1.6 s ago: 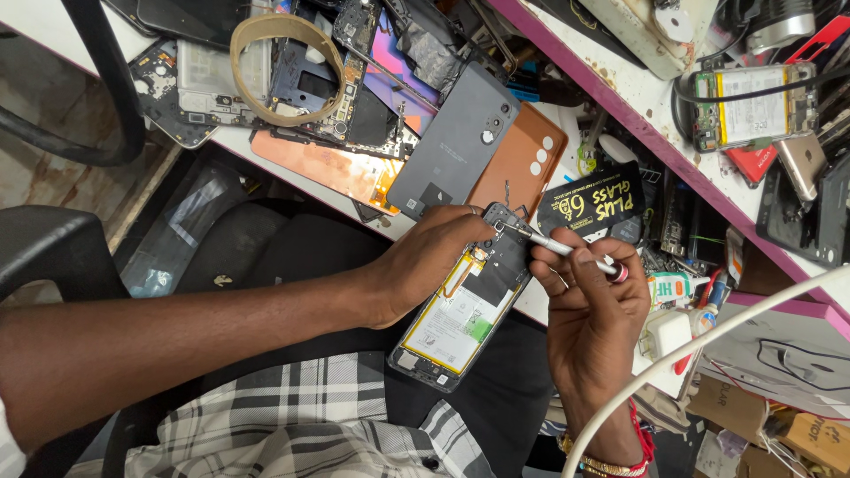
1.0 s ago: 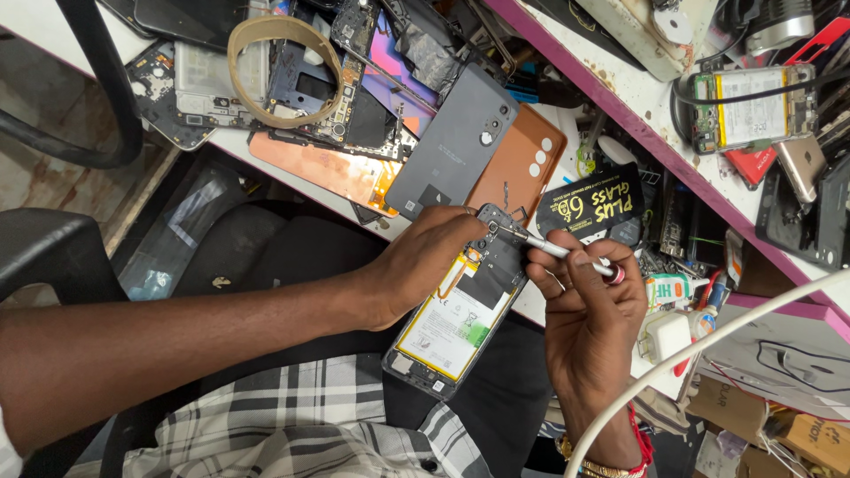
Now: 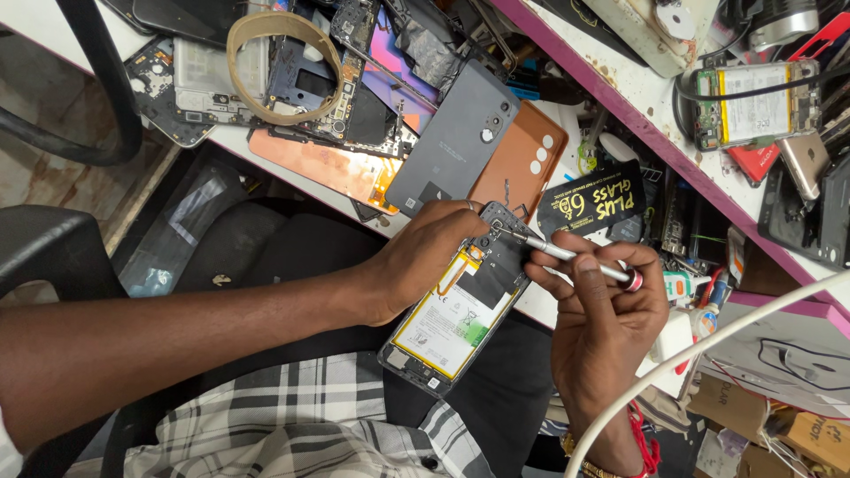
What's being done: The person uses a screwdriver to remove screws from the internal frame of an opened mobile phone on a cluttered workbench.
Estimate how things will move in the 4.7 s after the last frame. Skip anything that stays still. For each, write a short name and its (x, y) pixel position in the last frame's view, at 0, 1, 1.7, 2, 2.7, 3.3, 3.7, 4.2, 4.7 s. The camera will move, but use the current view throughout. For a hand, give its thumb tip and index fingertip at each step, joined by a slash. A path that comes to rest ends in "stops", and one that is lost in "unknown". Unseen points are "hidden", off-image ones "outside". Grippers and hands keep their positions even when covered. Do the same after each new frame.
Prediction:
silver precision screwdriver with pink cap: (575, 258) (576, 269) (575, 286) (573, 285) (572, 291) (566, 298) (566, 301) (565, 285) (566, 292)
left hand: (476, 225)/(487, 240) (485, 234)/(487, 256) (488, 232)/(489, 247) (486, 239)/(497, 250) (488, 241)/(496, 252) (488, 252)/(487, 257) (485, 253)/(485, 261) (489, 249)/(485, 256) (483, 258)/(485, 265)
right hand: (589, 256)/(599, 251) (588, 268)/(603, 260) (573, 278)/(601, 279) (570, 279)/(598, 281) (569, 287)/(594, 288) (550, 283)/(586, 289) (539, 280)/(573, 285) (532, 287)/(579, 277) (532, 280)/(581, 275)

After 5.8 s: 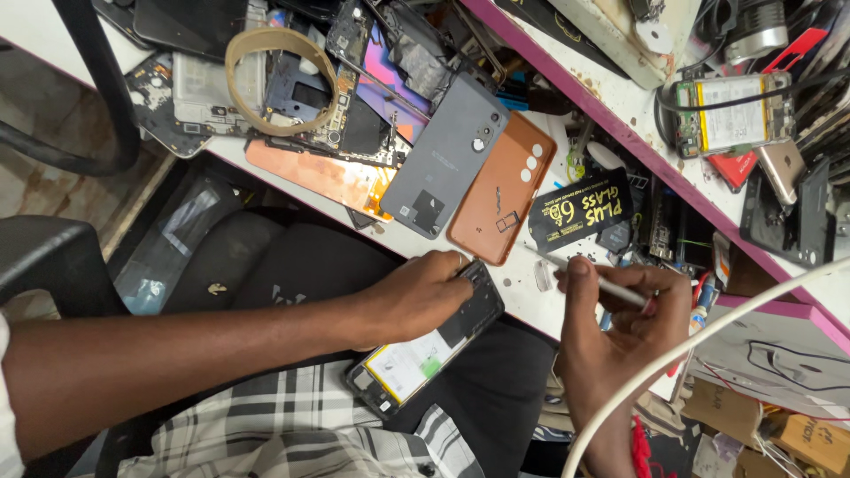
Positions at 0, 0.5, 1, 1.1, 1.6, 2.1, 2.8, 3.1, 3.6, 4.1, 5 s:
opened phone with exposed battery: (425, 340) (419, 352) (425, 344) (429, 342) (445, 311) (461, 304) (463, 303) (463, 304) (460, 303) (460, 303) (463, 259)
silver precision screwdriver with pink cap: (592, 279) (534, 259) (543, 256) (559, 259) (549, 268) (569, 262) (562, 275) (560, 276) (554, 273) (552, 270) (603, 261)
left hand: (465, 287)/(456, 300) (461, 301)/(446, 317) (466, 287)/(452, 309) (466, 281)/(460, 301) (467, 226)/(487, 255) (484, 216)/(504, 253) (483, 211)/(504, 251) (482, 213)/(517, 246) (484, 216)/(511, 251) (481, 217)/(506, 250) (471, 180)/(490, 212)
right hand: (578, 259)/(611, 272) (524, 255)/(543, 254) (541, 251)/(560, 251) (558, 251)/(579, 252) (551, 267)/(568, 258) (578, 265)/(595, 255) (565, 280)/(592, 266) (558, 277)/(585, 265) (555, 276)/(579, 262) (555, 274)/(577, 260) (609, 270)/(621, 252)

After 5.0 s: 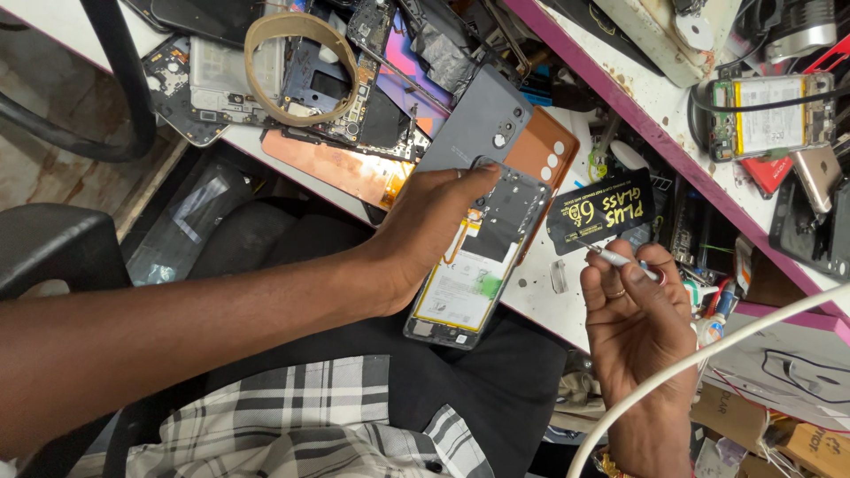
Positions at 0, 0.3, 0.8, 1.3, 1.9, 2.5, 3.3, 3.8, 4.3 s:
opened phone with exposed battery: (478, 254) (466, 267) (549, 265) (568, 296) (488, 338) (486, 305) stops
silver precision screwdriver with pink cap: (623, 260) (621, 258) (662, 251) (724, 243) (626, 252) (602, 264) (611, 269) (629, 274) (629, 274)
left hand: (490, 171)/(508, 206) (479, 198)/(449, 235) (495, 219)/(507, 228) (494, 357)/(539, 275) (527, 302)/(532, 295) (526, 261)/(531, 263) (523, 263)/(533, 263) stops
right hand: (630, 270)/(643, 251) (630, 265)/(640, 248) (669, 260)/(682, 251) (730, 260)/(736, 251) (638, 259)/(650, 238) (609, 268)/(630, 250) (615, 272)/(643, 253) (623, 273)/(659, 260) (622, 275)/(659, 261)

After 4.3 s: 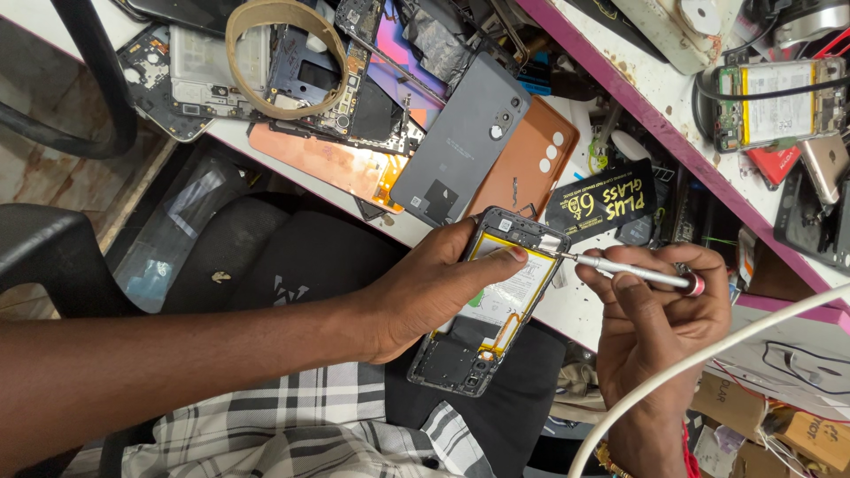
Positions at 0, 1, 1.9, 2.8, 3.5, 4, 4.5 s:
opened phone with exposed battery: (489, 301) (487, 304) (485, 300) (472, 303) (464, 305) stops
silver precision screwdriver with pink cap: (634, 271) (637, 268) (633, 266) (616, 315) (608, 294) (597, 287) (600, 287)
left hand: (520, 257)/(536, 254) (522, 258)/(533, 259) (521, 258)/(534, 254) (509, 265)/(520, 261) (498, 264)/(504, 259) (494, 260)/(498, 254) (492, 254)/(500, 252)
right hand: (627, 272)/(665, 258) (631, 271)/(671, 257) (630, 268)/(664, 255) (589, 291)/(634, 299) (570, 270)/(622, 281) (561, 269)/(602, 272) (580, 273)/(621, 276)

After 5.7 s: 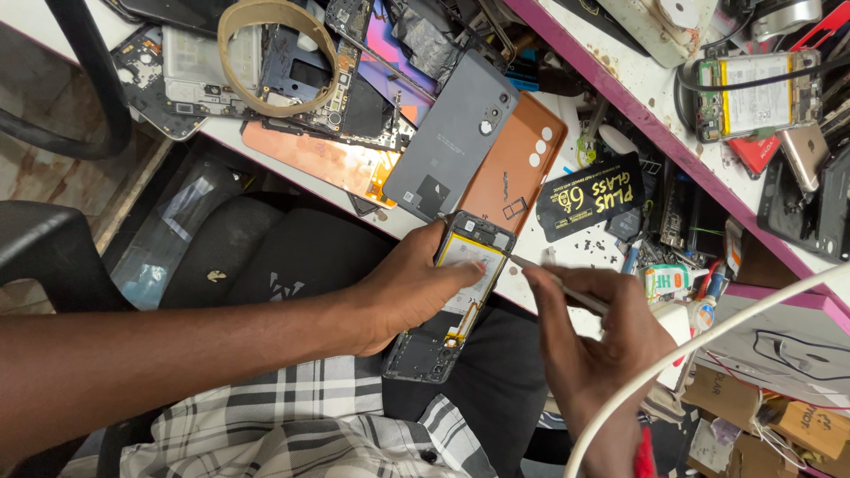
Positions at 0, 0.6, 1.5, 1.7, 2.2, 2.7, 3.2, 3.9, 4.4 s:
opened phone with exposed battery: (450, 297) (449, 293) (450, 297) (451, 297) (433, 307) (417, 321) (417, 321) (423, 312) (439, 303)
silver precision screwdriver with pink cap: (572, 291) (567, 279) (571, 285) (574, 283) (588, 237) (550, 234) (559, 234) (585, 234) (567, 242)
left hand: (481, 269)/(487, 251) (479, 267)/(484, 244) (478, 271)/(486, 251) (480, 269)/(485, 250) (483, 266)/(481, 261) (475, 283)/(463, 272) (473, 282)/(459, 280) (466, 278)/(467, 278) (474, 268)/(477, 260)
right hand: (538, 277)/(572, 274) (547, 278)/(575, 270) (538, 278)/(577, 271) (550, 276)/(592, 270) (584, 223)/(602, 225) (549, 227)/(568, 221) (561, 224)/(581, 219) (583, 221)/(602, 216) (577, 233)/(586, 222)

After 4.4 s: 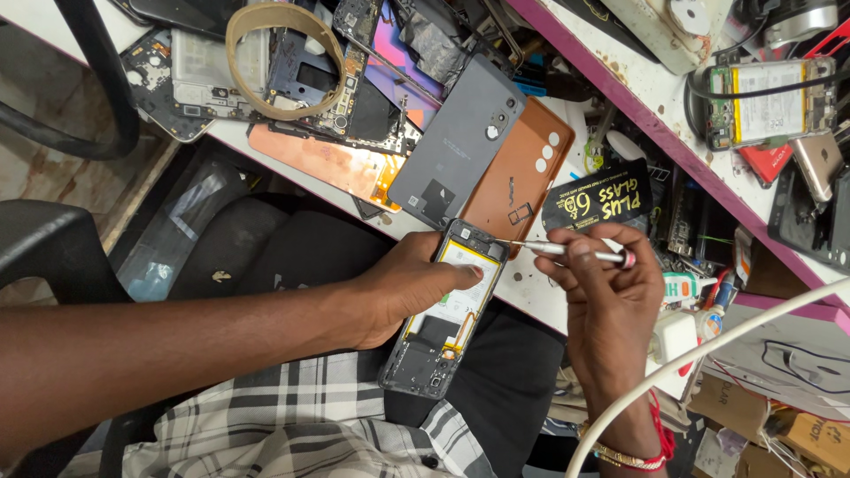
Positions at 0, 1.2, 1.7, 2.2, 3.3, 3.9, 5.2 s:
opened phone with exposed battery: (444, 309) (446, 317) (439, 318) (437, 330) (433, 323) (429, 326) (442, 305)
silver precision screwdriver with pink cap: (572, 251) (540, 254) (550, 285) (548, 299) (546, 293) (541, 293) (577, 263)
left hand: (479, 275)/(482, 267) (483, 284)/(488, 274) (479, 284)/(487, 279) (484, 299)/(487, 282) (469, 296)/(473, 287) (468, 297)/(472, 293) (481, 282)/(487, 274)
right hand: (582, 243)/(591, 232) (553, 248)/(563, 234) (535, 281)/(562, 268) (519, 287)/(570, 281) (525, 294)/(548, 279) (518, 286)/(545, 284) (573, 254)/(598, 244)

